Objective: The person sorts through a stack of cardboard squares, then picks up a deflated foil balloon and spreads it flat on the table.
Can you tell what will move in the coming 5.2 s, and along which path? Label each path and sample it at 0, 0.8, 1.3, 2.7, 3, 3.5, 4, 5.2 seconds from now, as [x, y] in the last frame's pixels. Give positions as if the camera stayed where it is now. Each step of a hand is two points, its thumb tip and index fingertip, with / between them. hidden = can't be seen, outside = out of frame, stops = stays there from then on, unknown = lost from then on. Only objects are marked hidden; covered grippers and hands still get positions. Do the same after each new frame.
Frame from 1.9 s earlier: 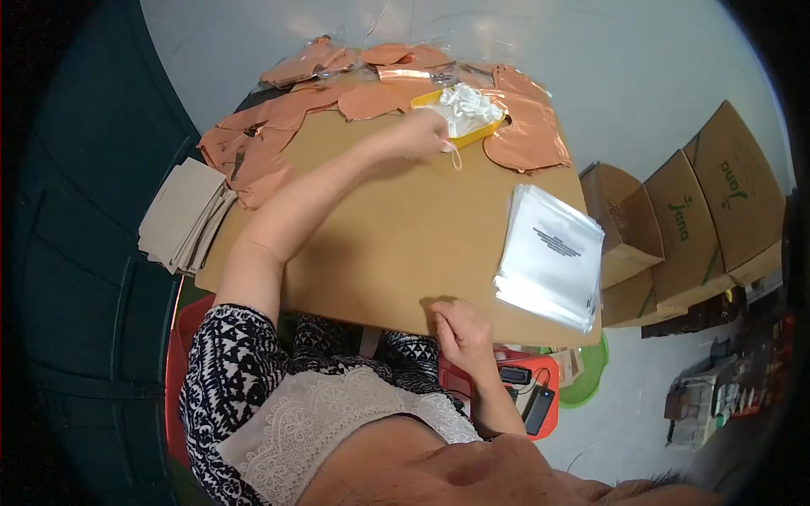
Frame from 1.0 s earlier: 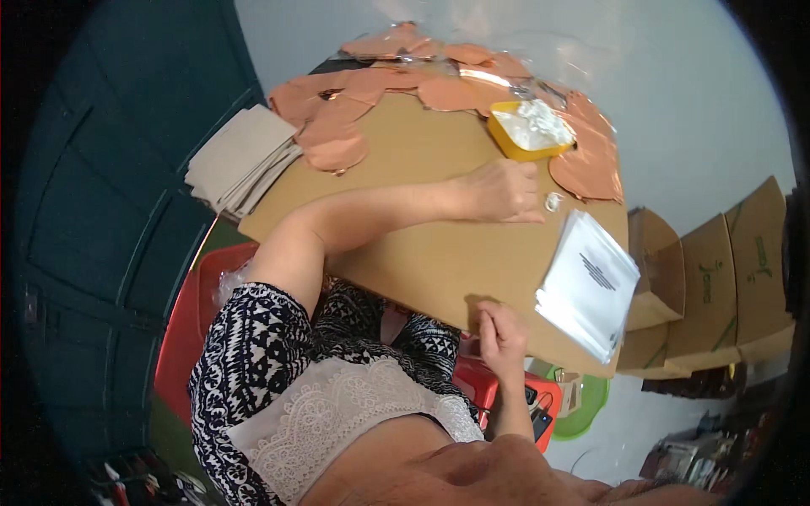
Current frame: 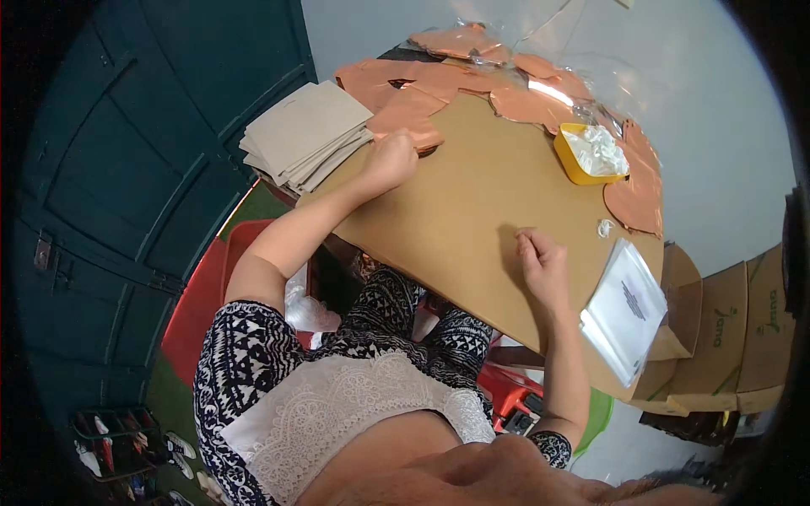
stack of cardboard squares: [306, 128] [306, 128] [306, 128] [306, 128] [306, 128] [306, 128] [302, 131] [312, 154]
left hand: [410, 150]/[405, 147] [419, 138]/[410, 150] [419, 109]/[418, 110] [404, 98]/[406, 100] [263, 86]/[257, 94] [270, 115]/[258, 125] [273, 119]/[265, 131] [275, 146]/[266, 164]

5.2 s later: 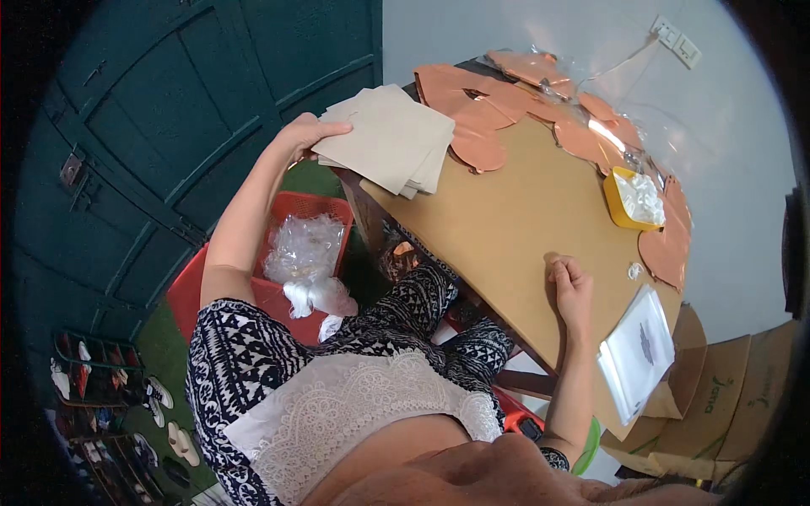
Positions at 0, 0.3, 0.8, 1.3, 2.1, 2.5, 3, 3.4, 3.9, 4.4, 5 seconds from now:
stack of cardboard squares: [389, 138] [385, 142] [396, 191] [475, 264] [489, 266] [488, 266] [478, 264] [487, 269] [569, 254] stops
left hand: [348, 123]/[332, 138] [349, 133]/[346, 142] [350, 183]/[356, 178] [428, 248]/[433, 242] [407, 225]/[436, 243] [415, 227]/[437, 244] [432, 236]/[442, 249] [445, 276]/[453, 253] [508, 245]/[523, 225] [521, 253]/[524, 193] [505, 243]/[510, 204]
right hand: [557, 262]/[549, 266] [554, 260]/[545, 264] [541, 272]/[530, 276] [483, 348]/[491, 303] [466, 301]/[483, 259] [560, 305]/[591, 289] [514, 292]/[550, 270] [520, 299]/[558, 275] [579, 302]/[588, 284] [566, 303]/[611, 275] [563, 296]/[575, 282]

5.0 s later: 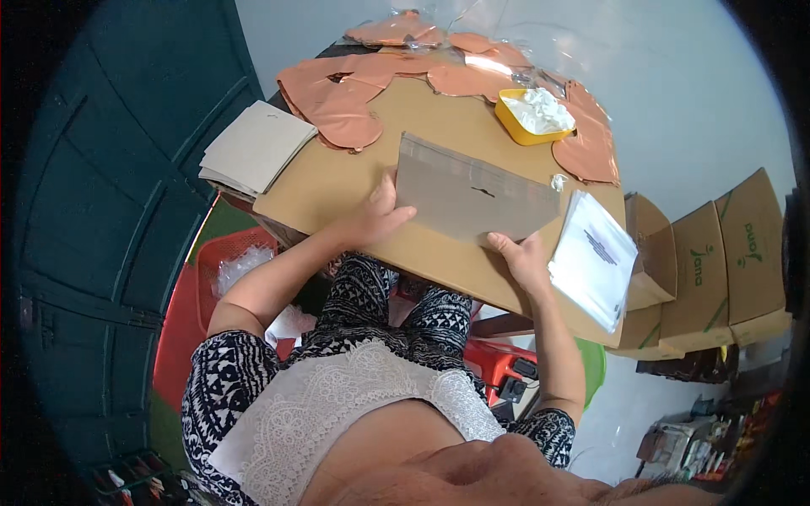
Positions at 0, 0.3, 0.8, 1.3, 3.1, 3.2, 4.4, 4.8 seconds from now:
stack of cardboard squares: [475, 194] [474, 170] [457, 188] [457, 191] [457, 191] [457, 191] [444, 176] [461, 148]
stack of cardboard squares: [258, 148] [258, 148] [258, 148] [258, 148] [231, 162] [230, 165] [208, 212] [309, 172]
left hand: [410, 206]/[402, 168] [421, 172]/[417, 145] [420, 174]/[410, 183] [294, 137]/[287, 133] [190, 166]/[198, 174] [188, 171]/[197, 178] [178, 269]/[183, 249] [235, 227]/[240, 187]
right hand: [487, 235]/[496, 216] [492, 202]/[499, 195] [501, 202]/[506, 203] [527, 219]/[521, 211] [533, 227]/[523, 223] [532, 227]/[522, 222] [461, 223]/[447, 192] [462, 196]/[464, 161]

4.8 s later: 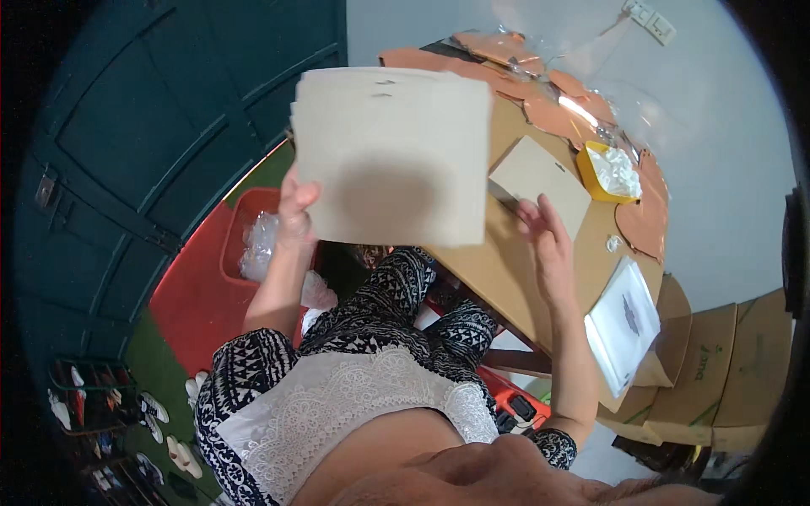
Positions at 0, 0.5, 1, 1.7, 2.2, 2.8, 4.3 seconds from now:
stack of cardboard squares: [392, 157] [543, 239] [532, 254] [537, 247] [532, 250] [528, 249] [537, 214]
left hand: [312, 185]/[323, 147] [476, 238]/[495, 183] [483, 269]/[475, 186] [487, 274]/[478, 182] [488, 253]/[482, 198] [478, 256]/[474, 192] [503, 255]/[512, 212]
right hand: [535, 228]/[542, 197] [570, 284]/[587, 261] [556, 316]/[589, 268] [553, 306]/[591, 260] [552, 298]/[566, 267] [536, 297]/[569, 263] [570, 263]/[556, 247]

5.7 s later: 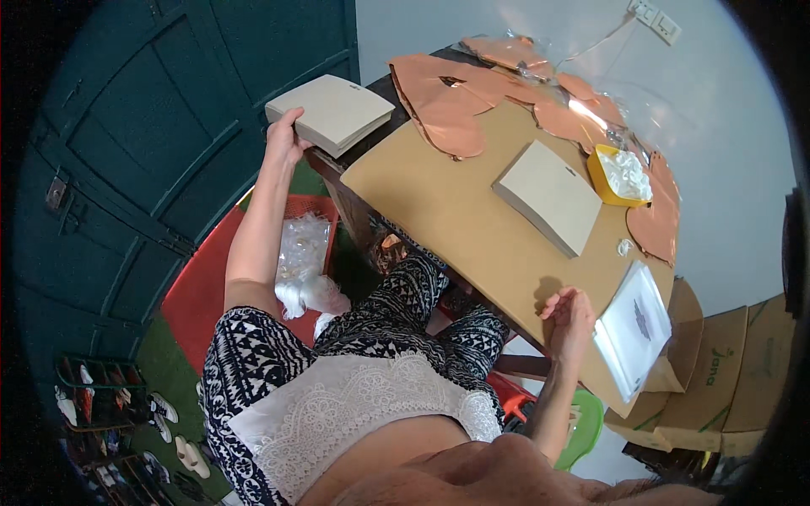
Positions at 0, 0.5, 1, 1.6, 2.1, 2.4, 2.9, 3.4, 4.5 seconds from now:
stack of cardboard squares: [548, 195] [548, 195] [548, 195] [548, 195] [548, 195] [553, 193] [549, 191] [553, 188] [545, 248]
stack of cardboard squares: [330, 111] [336, 123] [344, 123] [338, 125] [361, 138] stops
left hand: [299, 106]/[302, 106] [306, 122]/[313, 125] [310, 125]/[318, 138] [306, 126]/[311, 141] [469, 157]/[468, 160] [526, 166]/[509, 158] [530, 169]/[508, 160] [535, 163]/[530, 167] [511, 251]/[519, 237]
right hand: [582, 293]/[562, 292] [583, 298]/[562, 294] [584, 299]/[566, 295] [579, 300]/[565, 297] [585, 271]/[591, 258] [558, 262]/[580, 239] [549, 265]/[573, 241] [552, 265]/[575, 242] [611, 279]/[598, 258]

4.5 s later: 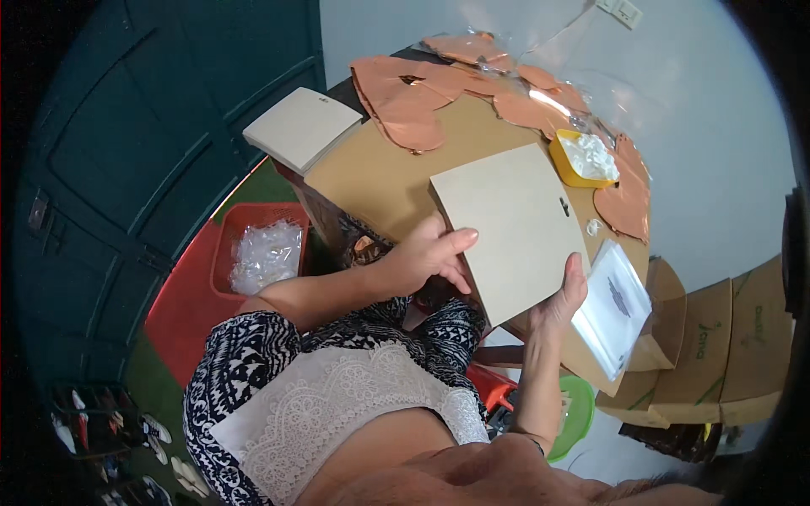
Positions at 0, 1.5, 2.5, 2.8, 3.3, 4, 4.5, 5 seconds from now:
stack of cardboard squares: [509, 230] [301, 112] stops
left hand: [471, 234]/[481, 221] [267, 116]/[277, 120] [264, 124]/[266, 138] [261, 124]/[265, 139] [256, 125]/[247, 146] [426, 150]/[414, 149] [432, 135]/[423, 137] [421, 125]/[420, 132]
right hand: [579, 256]/[565, 238] [581, 270]/[558, 265] [580, 273]/[559, 267] [580, 271]/[559, 266] [578, 271]/[560, 267] [538, 213]/[530, 233] [527, 219]/[516, 237] [515, 223]/[506, 242]

